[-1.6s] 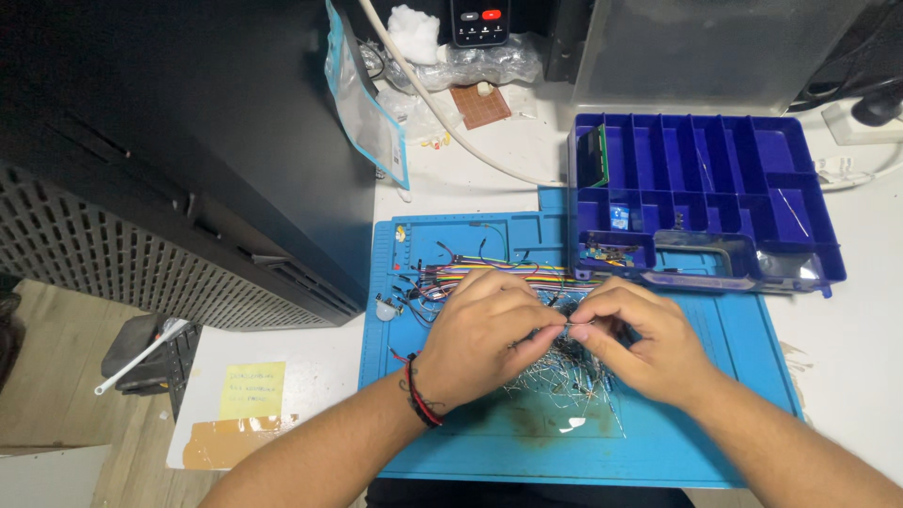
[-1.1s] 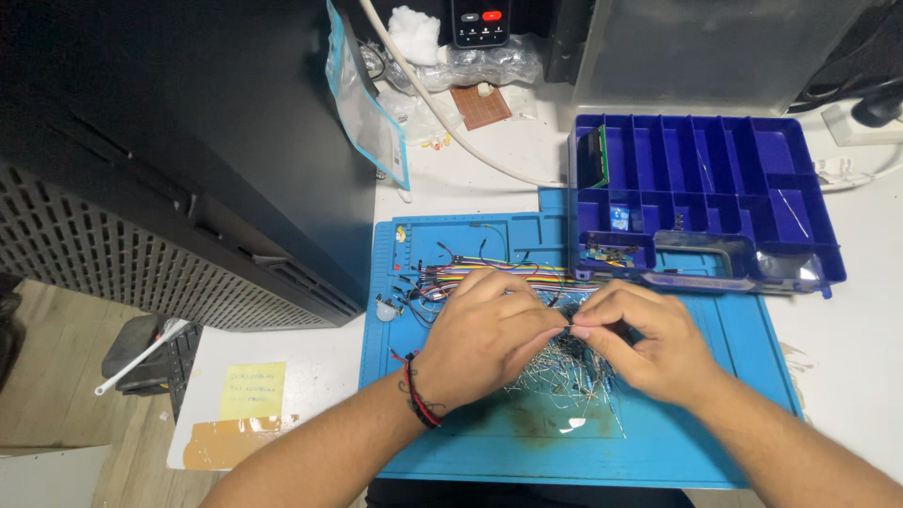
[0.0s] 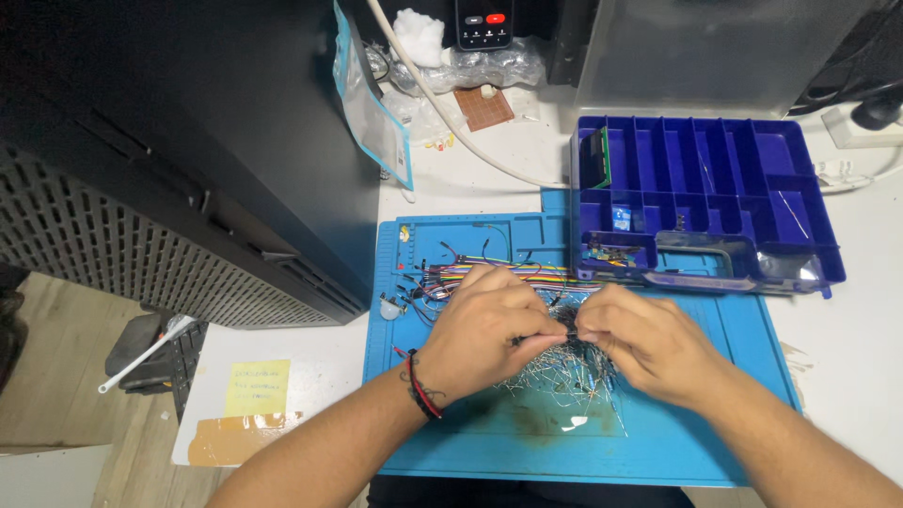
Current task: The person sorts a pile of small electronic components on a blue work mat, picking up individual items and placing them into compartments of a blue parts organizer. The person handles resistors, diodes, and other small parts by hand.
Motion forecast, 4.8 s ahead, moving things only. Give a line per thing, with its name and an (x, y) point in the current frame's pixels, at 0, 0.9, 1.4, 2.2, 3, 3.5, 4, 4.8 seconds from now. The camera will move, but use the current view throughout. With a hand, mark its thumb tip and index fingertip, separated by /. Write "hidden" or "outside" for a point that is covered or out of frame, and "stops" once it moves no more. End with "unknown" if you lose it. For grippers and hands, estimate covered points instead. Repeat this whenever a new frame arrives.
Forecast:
left hand: (559, 336)/(557, 334) (558, 337)/(552, 339) (560, 337)/(548, 339) (567, 331)/(571, 323) (560, 326)/(569, 320) (563, 329)/(578, 319) (542, 300)/(550, 297) (515, 286)/(533, 266)
right hand: (584, 326)/(579, 334) (571, 338)/(569, 340) (572, 339)/(567, 339) (575, 340)/(573, 294) (604, 316)/(593, 299) (560, 348)/(570, 287) (713, 230)/(744, 154) (588, 323)/(576, 310)

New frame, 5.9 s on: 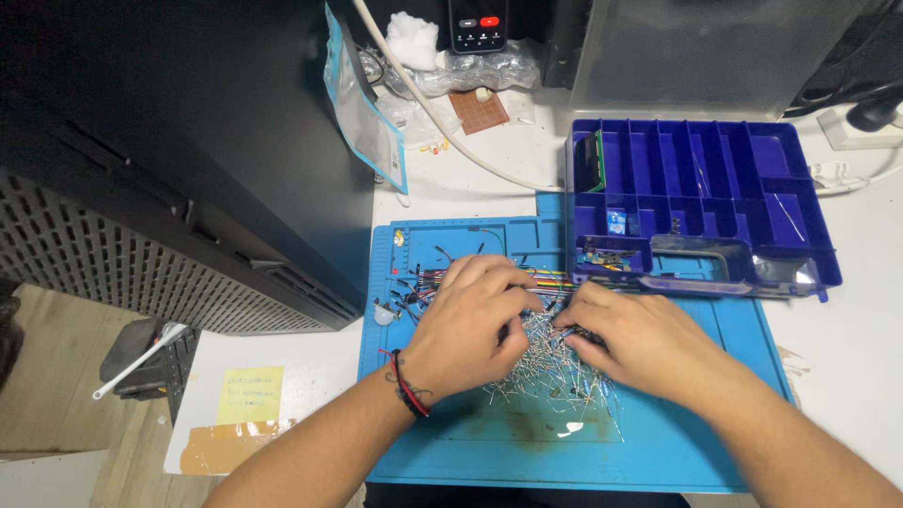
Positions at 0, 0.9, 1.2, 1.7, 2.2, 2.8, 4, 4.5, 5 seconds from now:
small blue component: hidden (559, 330) (626, 254) (773, 164) (781, 169) stops
small diode with wire leads: hidden hidden hidden hidden hidden hidden (566, 328) (661, 258) (747, 218)
left hand: (516, 318)/(536, 307) (547, 332)/(546, 323) (545, 329)/(552, 304) (549, 329)/(552, 313) (498, 317)/(540, 303) (505, 317)/(540, 312) (552, 333)/(557, 326) (552, 327)/(549, 326) (549, 324)/(547, 324)
right hand: (574, 343)/(575, 335) (566, 338)/(568, 330) (637, 253)/(635, 251) (778, 165)/(791, 154) (670, 264)/(665, 256) (629, 357)/(615, 317) (580, 334)/(573, 327) (673, 257)/(673, 258) (754, 222)/(757, 218)

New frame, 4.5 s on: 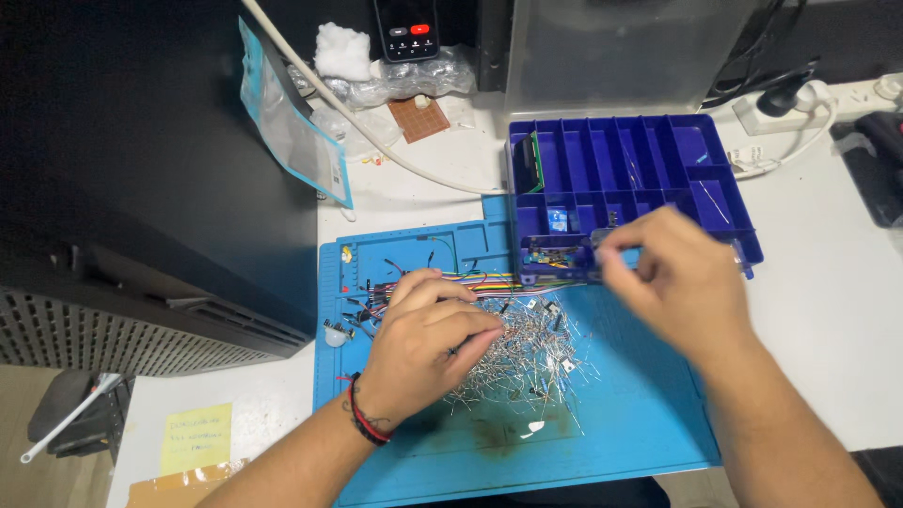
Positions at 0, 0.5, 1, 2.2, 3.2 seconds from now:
small diode with wire leads: (598, 253) (674, 206) hidden hidden hidden
right hand: (609, 251)/(609, 252) (681, 210)/(683, 205) (615, 247)/(608, 236) (528, 336)/(529, 330) (517, 330)/(509, 326)

